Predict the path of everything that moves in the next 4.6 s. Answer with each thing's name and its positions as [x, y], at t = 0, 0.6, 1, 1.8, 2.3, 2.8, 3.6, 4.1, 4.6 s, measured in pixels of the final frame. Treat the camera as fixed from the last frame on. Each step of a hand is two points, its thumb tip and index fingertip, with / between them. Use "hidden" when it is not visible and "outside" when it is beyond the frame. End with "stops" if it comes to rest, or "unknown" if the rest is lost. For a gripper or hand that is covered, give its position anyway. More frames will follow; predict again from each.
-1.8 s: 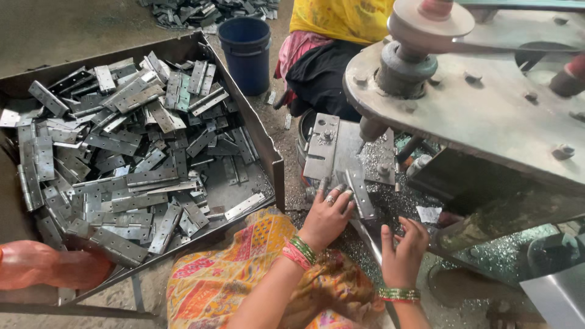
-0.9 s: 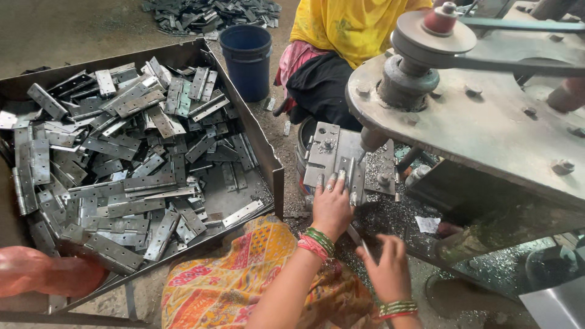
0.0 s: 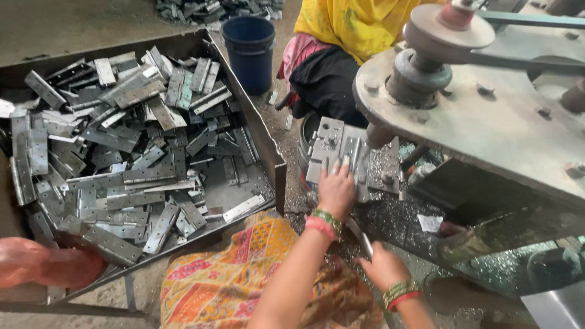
steel butt hinge: [354, 161] [354, 148] [349, 150] [349, 150] [349, 150] [349, 150] hidden hidden hidden
steel butt hinge: [149, 175] [149, 175] [152, 183] [158, 196] [282, 155] [347, 179] [348, 169] [348, 160] [351, 154]
metal drill press lever: [365, 241] [362, 252] [376, 250] [383, 257] [361, 239] [358, 242] [354, 267] [353, 265] [350, 269]
left hand: [350, 181]/[349, 175] [350, 174]/[348, 168] [342, 188]/[343, 179] [173, 187]/[175, 186] [274, 159]/[277, 140] [357, 190]/[343, 177] [344, 190]/[341, 183] [348, 181]/[345, 178] [344, 171]/[343, 166]
right hand: [361, 265]/[376, 259] [355, 274]/[372, 267] [369, 262]/[385, 254] [384, 242]/[399, 231] [370, 249]/[385, 234] [362, 251]/[375, 239] [348, 282]/[365, 272] stops

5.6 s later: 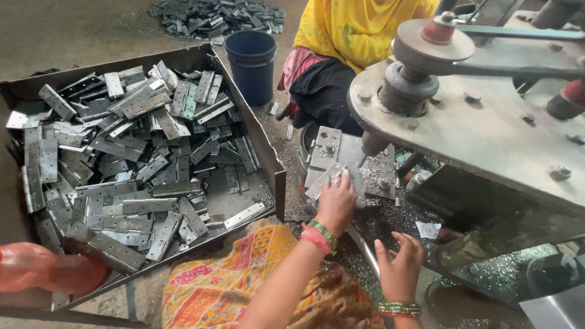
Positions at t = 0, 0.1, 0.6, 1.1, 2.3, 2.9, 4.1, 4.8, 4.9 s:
steel butt hinge: [331, 183] [337, 182] [349, 184] [349, 168] [355, 158] [352, 147] stops
steel butt hinge: [176, 188] [176, 188] [176, 188] [176, 188] [176, 188] [176, 188] [238, 192] [349, 187] [349, 185]
metal drill press lever: [367, 251] [367, 251] [362, 254] [366, 244] [361, 264] [366, 264] [365, 247] stops
left hand: [353, 196]/[346, 183] [345, 197]/[335, 185] [353, 200]/[346, 187] [349, 187]/[347, 178] [355, 185]/[352, 180] [355, 189]/[353, 188] [228, 202]/[240, 190] [358, 211]/[346, 199] [353, 208]/[346, 197]
right hand: [378, 244]/[396, 234] [376, 246]/[394, 235] [357, 269]/[381, 249] [360, 267]/[376, 256] [354, 280]/[370, 274] [357, 281]/[370, 276] [374, 254]/[390, 239] [362, 247]/[376, 234] [361, 251]/[375, 238]

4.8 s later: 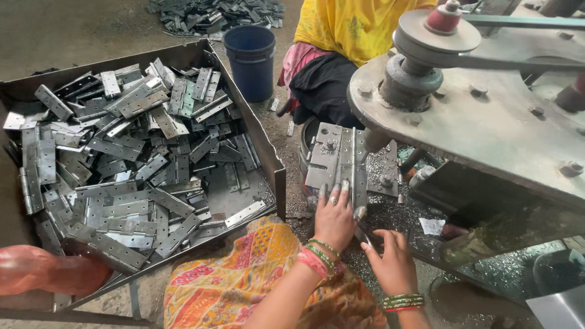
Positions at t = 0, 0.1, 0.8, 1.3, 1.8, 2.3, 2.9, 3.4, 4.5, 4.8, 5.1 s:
steel butt hinge: [351, 186] [350, 183] [355, 177] [354, 168] [357, 160] [360, 150] [356, 202] [333, 179] [353, 166] [354, 168] [356, 159]
metal drill press lever: [365, 239] [366, 240] [362, 262] [363, 262] [365, 265] [365, 262] [373, 250] [373, 250] [366, 243] [364, 254] [361, 260]
left hand: [359, 209]/[347, 197] [355, 206]/[348, 195] [347, 205]/[345, 194] [352, 185]/[350, 180] [356, 181]/[354, 176] [354, 171]/[354, 165] [348, 219]/[351, 207] [351, 187]/[352, 177] [350, 183]/[348, 176] [350, 189]/[348, 181] [354, 178]/[353, 173]
right hand: [364, 245]/[378, 232] [364, 249]/[377, 236] [360, 281]/[374, 275] [360, 279]/[376, 271] [359, 279]/[377, 271] [361, 277]/[377, 272] [381, 235]/[399, 226] [385, 237]/[414, 225] [361, 265]/[377, 257] [358, 271]/[375, 261] [356, 277]/[373, 267]

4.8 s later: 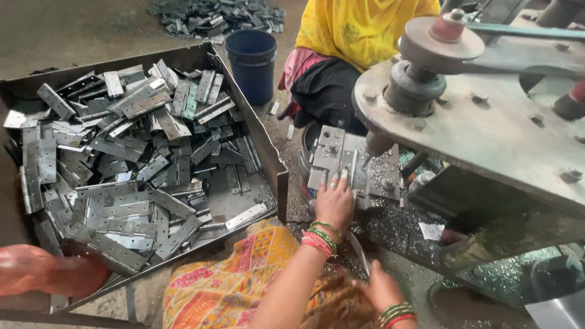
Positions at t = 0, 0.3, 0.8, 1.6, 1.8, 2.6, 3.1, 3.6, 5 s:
steel butt hinge: [353, 173] [355, 163] [357, 154] [358, 153] [358, 153] [358, 153] [358, 153] [358, 153] hidden
steel butt hinge: hidden hidden hidden hidden hidden [180, 197] [262, 169] [338, 189] [354, 159]
metal drill press lever: [362, 258] [359, 265] [362, 266] [369, 261] [376, 244] [386, 263] [367, 246] [362, 241] [365, 240]
left hand: [349, 193]/[347, 185] [353, 183]/[352, 177] [352, 177]/[351, 172] [350, 186]/[349, 182] [317, 197]/[318, 183] [178, 197]/[185, 187] [260, 180]/[260, 170] [347, 214]/[328, 190] [352, 183]/[351, 179]
right hand: [356, 275]/[373, 266] [354, 281]/[371, 271] [356, 282]/[375, 272] [363, 276]/[380, 273] [382, 256]/[397, 248] [397, 251]/[412, 241] [376, 254]/[390, 240] [369, 250]/[381, 238] [363, 267]/[379, 261]

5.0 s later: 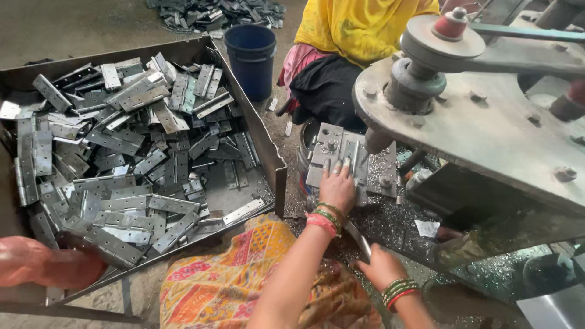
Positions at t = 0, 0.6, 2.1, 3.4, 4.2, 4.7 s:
steel butt hinge: [353, 162] [354, 156] [352, 183] [350, 173] [356, 161] [353, 153]
metal drill press lever: [362, 242] [359, 259] [365, 249] [360, 248] [360, 258] [363, 266]
left hand: [350, 185]/[349, 182] [349, 177]/[348, 175] [356, 205]/[346, 196] [346, 189]/[345, 183] [350, 190]/[350, 183] [353, 191]/[351, 190]
right hand: [360, 270]/[375, 264] [352, 280]/[368, 275] [370, 244]/[390, 234] [355, 274]/[374, 266] [352, 283]/[370, 272] [356, 289]/[373, 280]

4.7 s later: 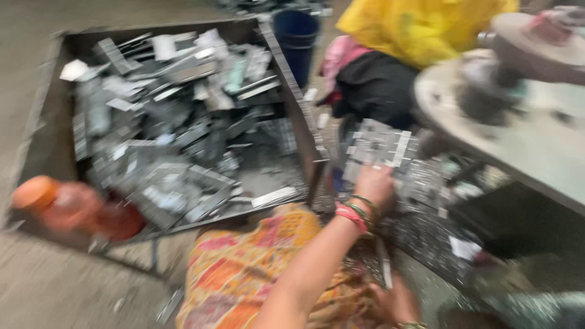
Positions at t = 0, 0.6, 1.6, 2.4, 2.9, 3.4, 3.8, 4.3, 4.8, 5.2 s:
steel butt hinge: [215, 178] [206, 196] [324, 162] [392, 173] [395, 168] [397, 160] [396, 152] [392, 165] [400, 175] [372, 170]
metal drill press lever: [384, 263] [408, 258] [391, 242] [377, 263] [380, 259] [381, 258] [386, 248] [386, 240] [389, 251] [389, 251]
left hand: [389, 186]/[387, 185] [208, 183]/[215, 181] [310, 157]/[312, 150] [381, 185]/[383, 170] [386, 183]/[384, 176] [390, 177]/[388, 170] [387, 175]/[385, 171] [383, 193]/[378, 189] [403, 186]/[402, 181] [376, 190]/[362, 172]
right hand: [373, 283]/[392, 278] [423, 247]/[440, 243] [398, 253]/[413, 244] [368, 281]/[385, 275] [372, 277]/[392, 270] [372, 279]/[392, 274] [376, 273]/[396, 273] [387, 252]/[403, 247] [414, 246]/[421, 240] [412, 247]/[418, 240]

